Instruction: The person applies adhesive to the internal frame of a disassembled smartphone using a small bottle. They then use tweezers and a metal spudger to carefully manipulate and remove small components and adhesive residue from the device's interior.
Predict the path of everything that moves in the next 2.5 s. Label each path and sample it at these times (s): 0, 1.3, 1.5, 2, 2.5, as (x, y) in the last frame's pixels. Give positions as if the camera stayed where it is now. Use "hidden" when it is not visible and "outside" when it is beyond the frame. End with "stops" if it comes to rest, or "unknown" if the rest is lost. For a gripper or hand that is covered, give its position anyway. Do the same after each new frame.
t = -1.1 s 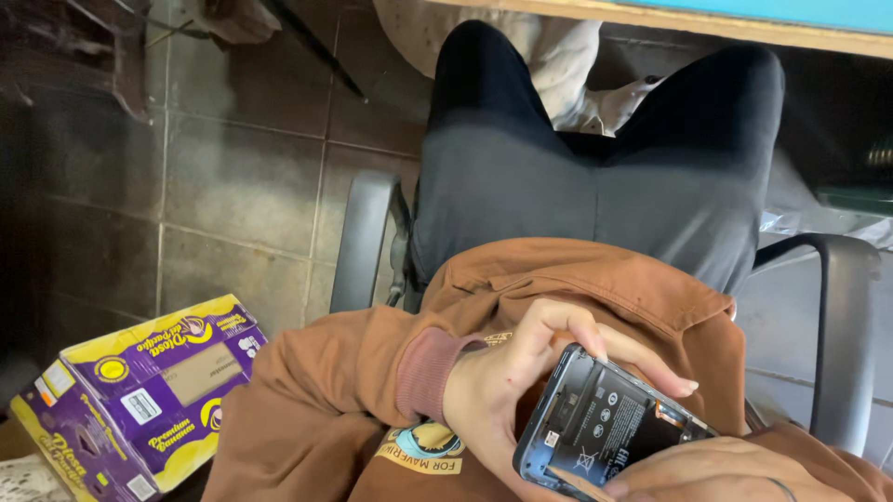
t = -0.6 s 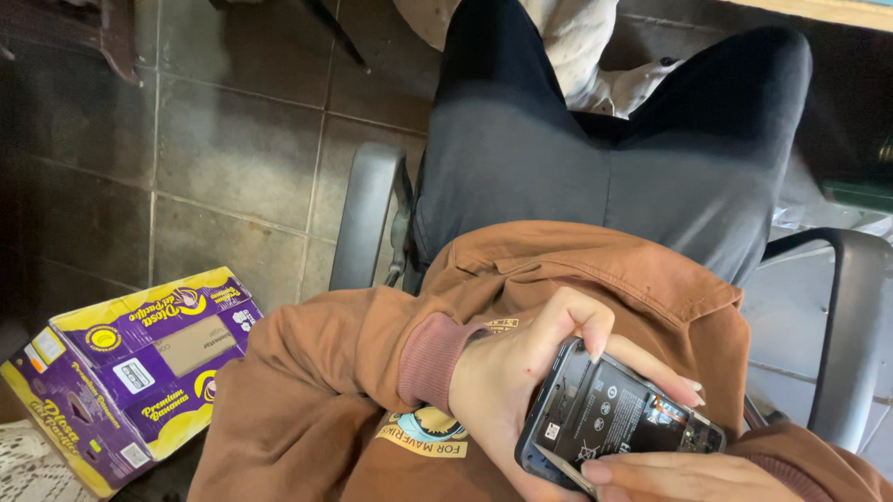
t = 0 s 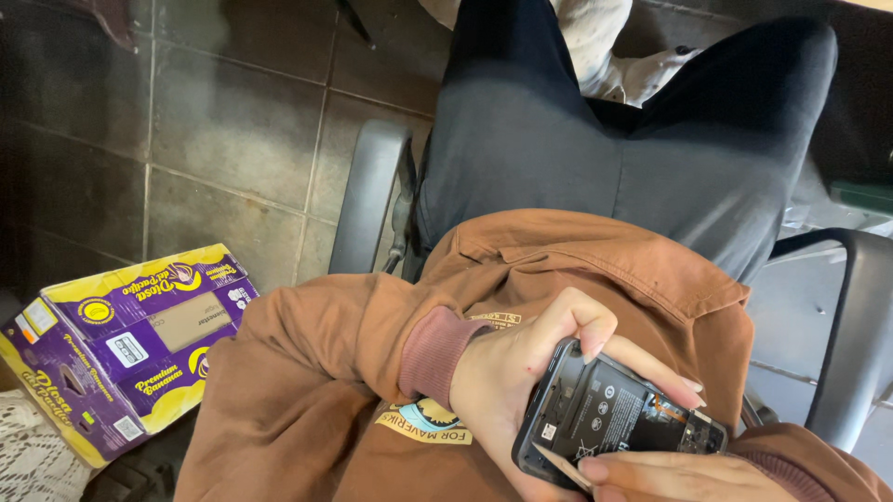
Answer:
metal tweezers: (571, 471) (570, 457) (571, 462) (575, 446) (572, 455)

